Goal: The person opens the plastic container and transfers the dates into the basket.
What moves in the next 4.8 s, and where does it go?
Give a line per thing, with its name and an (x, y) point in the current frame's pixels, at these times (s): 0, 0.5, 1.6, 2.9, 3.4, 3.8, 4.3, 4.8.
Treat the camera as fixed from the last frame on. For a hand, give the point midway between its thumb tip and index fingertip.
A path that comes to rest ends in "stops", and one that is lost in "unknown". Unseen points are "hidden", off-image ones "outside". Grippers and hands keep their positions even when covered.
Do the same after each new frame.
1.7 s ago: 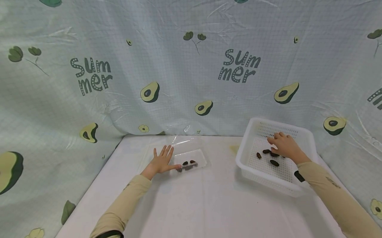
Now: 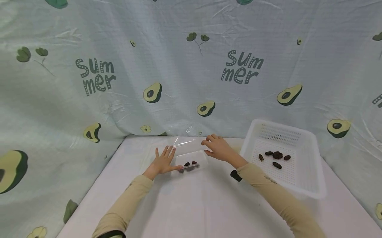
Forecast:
long dark date: (187, 164) (187, 164) (186, 164) (195, 155) (213, 153) (235, 152) (263, 149) (276, 147)
right hand: (201, 148) (189, 156) (184, 166) (194, 155) (212, 152) (234, 151) (261, 149) (273, 147)

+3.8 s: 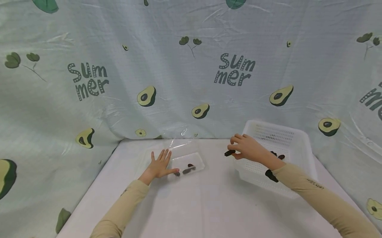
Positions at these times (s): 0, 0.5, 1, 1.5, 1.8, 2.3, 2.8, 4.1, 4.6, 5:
long dark date: (230, 153) (257, 149) (269, 147) (270, 152) (268, 156) (269, 161) stops
right hand: (228, 152) (255, 149) (267, 147) (268, 153) (268, 153) (268, 152) (253, 151) (197, 154) (191, 160) (189, 166)

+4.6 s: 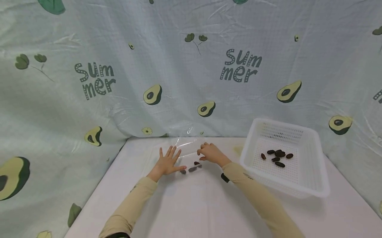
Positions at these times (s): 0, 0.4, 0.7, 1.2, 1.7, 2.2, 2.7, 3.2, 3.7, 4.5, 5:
reddish-brown date: (198, 164) (196, 163) (197, 162) (198, 162) (198, 161) (199, 158) (209, 149) (239, 144) (266, 139) (264, 139) (266, 148)
right hand: (197, 158) (195, 163) (196, 163) (197, 160) (197, 160) (198, 158) (207, 148) (236, 142) (264, 138) (264, 138) (267, 139)

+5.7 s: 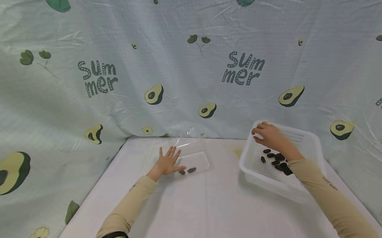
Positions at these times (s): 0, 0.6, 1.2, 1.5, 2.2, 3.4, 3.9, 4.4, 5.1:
oblong dark brown date: (192, 170) (192, 170) (192, 170) (192, 170) (192, 170) (192, 164) (198, 158) (216, 154) (253, 151)
right hand: (251, 138) (219, 146) (196, 153) (192, 159) (190, 168) (193, 164) (200, 158) (217, 155) (254, 151)

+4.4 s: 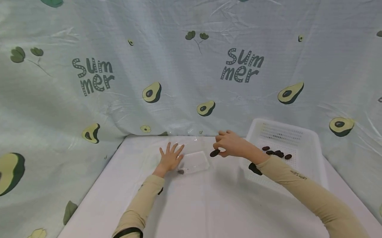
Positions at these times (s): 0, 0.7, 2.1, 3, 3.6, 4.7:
oblong dark brown date: (215, 153) (253, 149) (266, 145) (266, 157) stops
right hand: (216, 153) (253, 149) (266, 145) (255, 142) (226, 153) (191, 160)

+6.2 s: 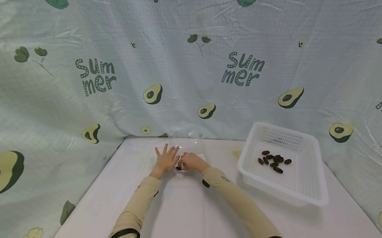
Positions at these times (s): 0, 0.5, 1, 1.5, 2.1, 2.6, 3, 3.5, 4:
plump dark date: (178, 169) (179, 168) (179, 168) (188, 162) (199, 152) (226, 152) (255, 147) (275, 146) (268, 148)
right hand: (179, 169) (180, 168) (178, 169) (185, 163) (197, 153) (223, 152) (249, 148) (270, 147) (266, 149)

